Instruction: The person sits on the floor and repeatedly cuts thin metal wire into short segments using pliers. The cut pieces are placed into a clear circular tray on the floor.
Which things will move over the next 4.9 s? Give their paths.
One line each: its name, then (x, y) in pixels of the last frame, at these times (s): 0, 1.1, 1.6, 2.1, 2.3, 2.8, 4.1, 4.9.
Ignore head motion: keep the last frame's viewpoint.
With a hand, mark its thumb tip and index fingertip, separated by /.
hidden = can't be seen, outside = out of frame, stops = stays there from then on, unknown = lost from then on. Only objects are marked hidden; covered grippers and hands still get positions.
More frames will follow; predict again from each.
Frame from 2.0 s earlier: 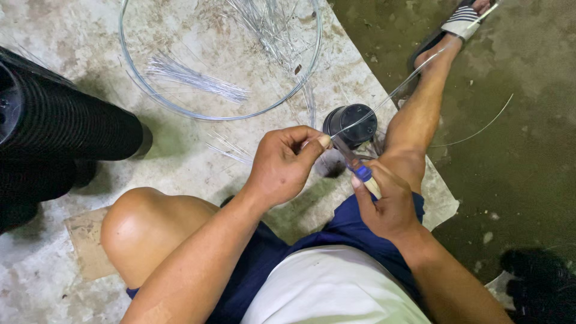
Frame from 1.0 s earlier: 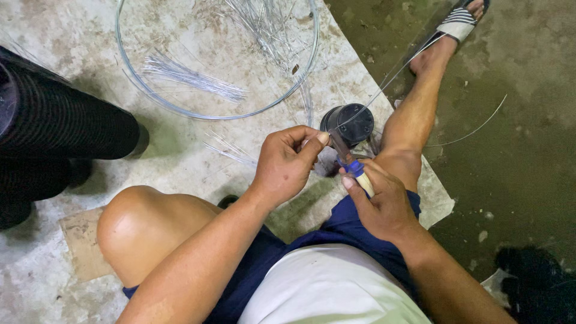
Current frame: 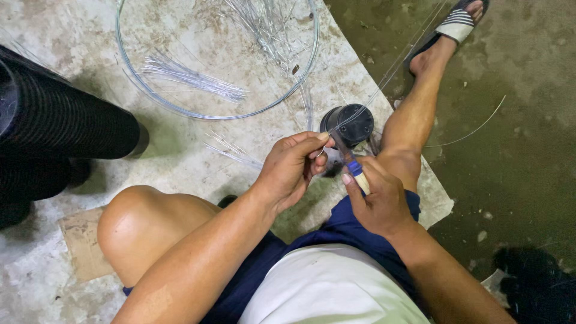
left hand: (323, 137)/(330, 145) (323, 140)/(332, 148) (327, 141)/(323, 133) (323, 137)/(319, 135) (325, 137)/(320, 133) (326, 136)/(323, 131) (328, 138)/(332, 140) (327, 134)/(332, 141)
right hand: (346, 176)/(347, 170) (347, 175)/(348, 168) (346, 174)/(350, 167) (344, 178)/(338, 166) (344, 177)/(337, 167) (345, 177)/(343, 169) (353, 174)/(358, 160) (351, 179)/(346, 168)

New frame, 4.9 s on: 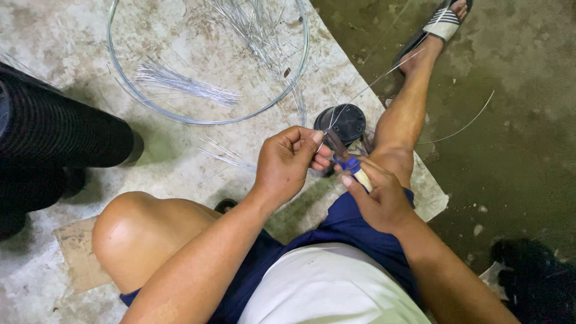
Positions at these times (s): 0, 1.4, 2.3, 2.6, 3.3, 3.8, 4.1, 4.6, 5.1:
pliers with blue and cream handles: (351, 165) (350, 162) (355, 117) stops
twisted bunch of thin wire strands: (357, 95) (363, 93) (358, 84) (369, 94) (396, 114) (392, 105) (382, 103) hidden hidden
left hand: (319, 135)/(324, 142) (319, 137)/(325, 146) (326, 146)/(324, 138) (323, 148)/(323, 139) (331, 157)/(329, 153) (331, 161)/(326, 161) (329, 157)/(324, 161) (322, 165)/(314, 150) (304, 157)/(291, 149)
right hand: (344, 178)/(339, 168) (344, 172)/(344, 163) (348, 133)/(358, 121) (344, 132)/(355, 116) (355, 140)/(343, 142) (352, 136)/(345, 134) (350, 134)/(344, 130) (318, 158)/(318, 151) (291, 43)/(298, 30)

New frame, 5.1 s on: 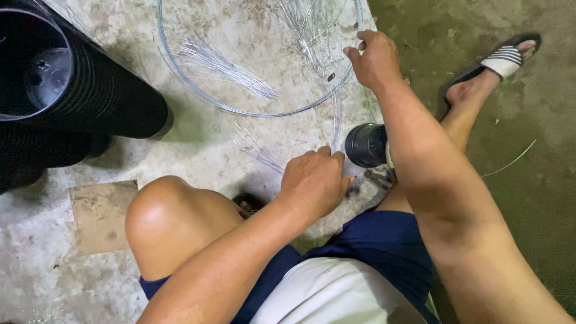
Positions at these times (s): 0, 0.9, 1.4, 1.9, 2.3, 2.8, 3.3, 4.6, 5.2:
long thin silver wire: hidden hidden (345, 166) (365, 167) (392, 165) (362, 149) (357, 153) (384, 142) (375, 139)
left hand: (350, 179)/(336, 166) (333, 154)/(322, 133) (337, 172)/(321, 173) (326, 124)/(340, 126) (339, 137)/(352, 137) (292, 104)/(306, 96) (319, 108)/(330, 101) (376, 153)/(381, 144) (367, 150)/(372, 146)
right hand: (350, 49)/(360, 38) (319, 191)/(318, 190) (348, 170)/(347, 165) (382, 178)/(386, 171) (425, 161)/(428, 145) (420, 173)/(400, 161) (376, 192)/(362, 184) (393, 140)/(402, 130) (383, 140)/(387, 132)

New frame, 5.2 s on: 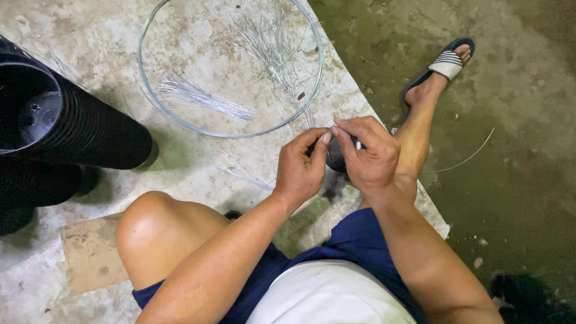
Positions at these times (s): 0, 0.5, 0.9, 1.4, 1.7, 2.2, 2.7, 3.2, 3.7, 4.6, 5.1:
long thin silver wire: (331, 129) (292, 139) (299, 148) (294, 141) (294, 146) (294, 146) (302, 143) (355, 163) (354, 170) stops
left hand: (327, 139)/(332, 136) (281, 102)/(291, 102) (284, 99)/(297, 98) (256, 82)/(265, 80) (251, 80)/(259, 77) (247, 75)/(255, 83) (243, 73)/(254, 78) (353, 171)/(350, 158) (355, 179)/(356, 178) (350, 172)/(350, 173) (351, 175)/(343, 178)
right hand: (337, 128)/(339, 120) (302, 173)/(299, 164) (311, 169)/(310, 172) (323, 188)/(323, 193) (327, 192)/(327, 197) (332, 195)/(332, 200) (346, 185)/(344, 187) (361, 177)/(363, 178) (360, 184)/(359, 183) (358, 176)/(355, 177) (357, 175)/(358, 177)

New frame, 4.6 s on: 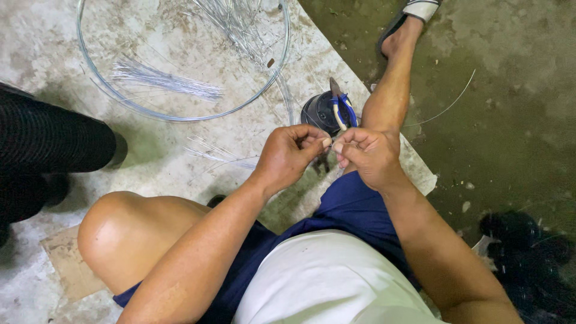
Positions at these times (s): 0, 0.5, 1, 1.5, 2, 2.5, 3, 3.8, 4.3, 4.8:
long thin silver wire: (331, 140) (329, 140) (337, 145) (342, 152) (340, 150) (345, 155) (345, 155) (346, 160) (353, 151) (220, 69)
left hand: (326, 142)/(327, 144) (326, 146)/(319, 150) (331, 153)/(318, 157) (340, 156)/(334, 157) (340, 153)/(337, 165) (340, 160)/(334, 159) (340, 162)/(336, 159) (344, 165)/(349, 143) (332, 164)/(340, 154) (213, 78)/(225, 83)
right hand: (338, 145)/(335, 146) (334, 145)/(336, 147) (348, 160)/(346, 143) (355, 158)/(349, 161) (352, 169)/(350, 158) (351, 157)/(347, 158) (355, 158)/(350, 163) (351, 165)/(359, 162) (377, 152)/(380, 157) (298, 76)/(295, 80)

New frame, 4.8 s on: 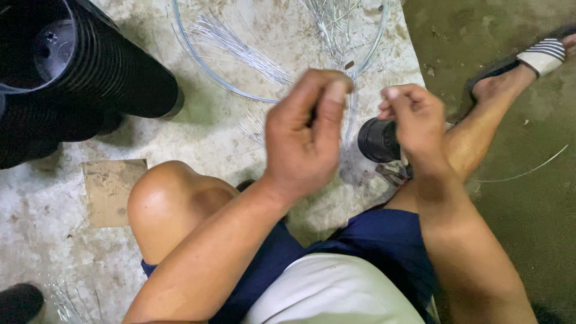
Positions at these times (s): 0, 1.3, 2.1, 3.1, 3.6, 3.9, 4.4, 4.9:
long thin silver wire: (349, 86) (254, 38) (384, 144) (403, 161) (414, 165) (413, 165) (416, 177) (418, 186)
long thin silver wire: hidden (335, 116) (416, 162) (416, 161) (421, 163) (420, 164) (423, 177) (421, 190)
left hand: (339, 94)/(346, 100) (251, 48)/(267, 51) (382, 137)/(383, 143) (403, 169)/(400, 171) (411, 176)/(411, 166) (408, 177)/(413, 171) (414, 191)/(420, 183) (417, 195)/(426, 188)
right hand: (392, 92)/(385, 95) (329, 111)/(329, 111) (441, 162)/(446, 158) (429, 160)/(424, 152) (432, 159)/(431, 154) (434, 161)/(434, 158) (449, 182)/(442, 169) (448, 180)/(446, 176)

